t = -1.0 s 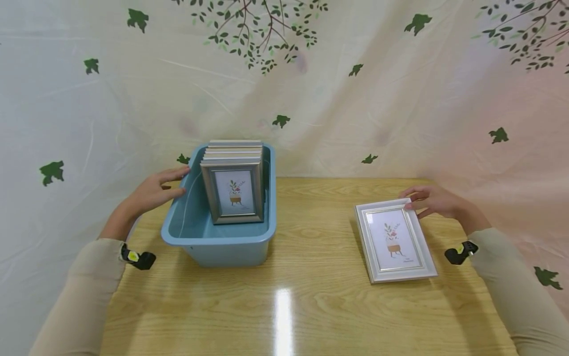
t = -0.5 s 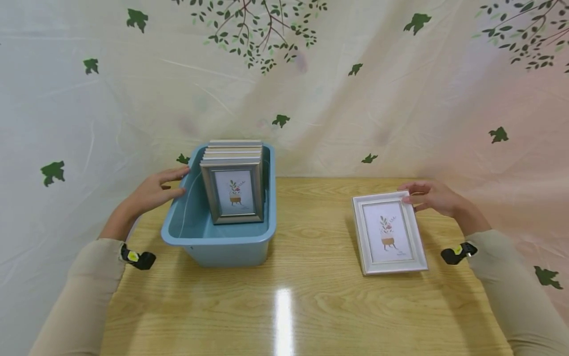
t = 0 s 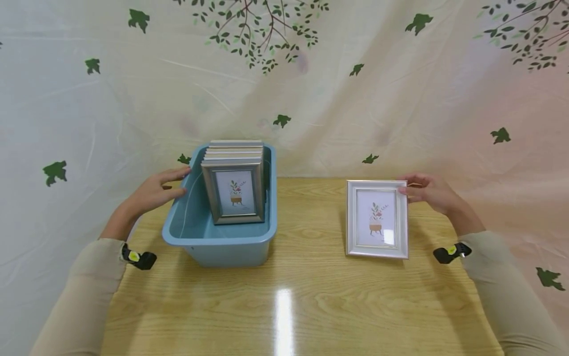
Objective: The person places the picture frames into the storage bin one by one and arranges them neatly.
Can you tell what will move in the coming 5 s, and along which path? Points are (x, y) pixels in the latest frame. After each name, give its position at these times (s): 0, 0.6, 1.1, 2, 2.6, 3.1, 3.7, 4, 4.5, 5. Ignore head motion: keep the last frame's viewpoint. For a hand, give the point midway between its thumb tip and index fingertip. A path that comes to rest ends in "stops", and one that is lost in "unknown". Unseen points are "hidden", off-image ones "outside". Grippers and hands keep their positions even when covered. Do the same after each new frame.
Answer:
silver-white picture frame: (377, 219) (365, 209) (352, 198) (328, 175) (313, 157) (289, 149) (250, 150) (237, 158) (232, 163) (234, 169)
right hand: (397, 187) (388, 178) (376, 166) (356, 140) (344, 118) (322, 106) (284, 110) (270, 118) (262, 124) (261, 134)

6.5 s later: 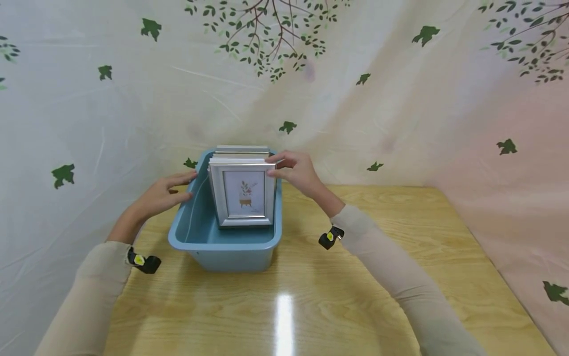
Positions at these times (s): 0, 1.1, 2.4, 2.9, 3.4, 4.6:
silver-white picture frame: (244, 193) (244, 201) (240, 207) stops
right hand: (267, 167) (267, 177) (259, 181) (262, 181) stops

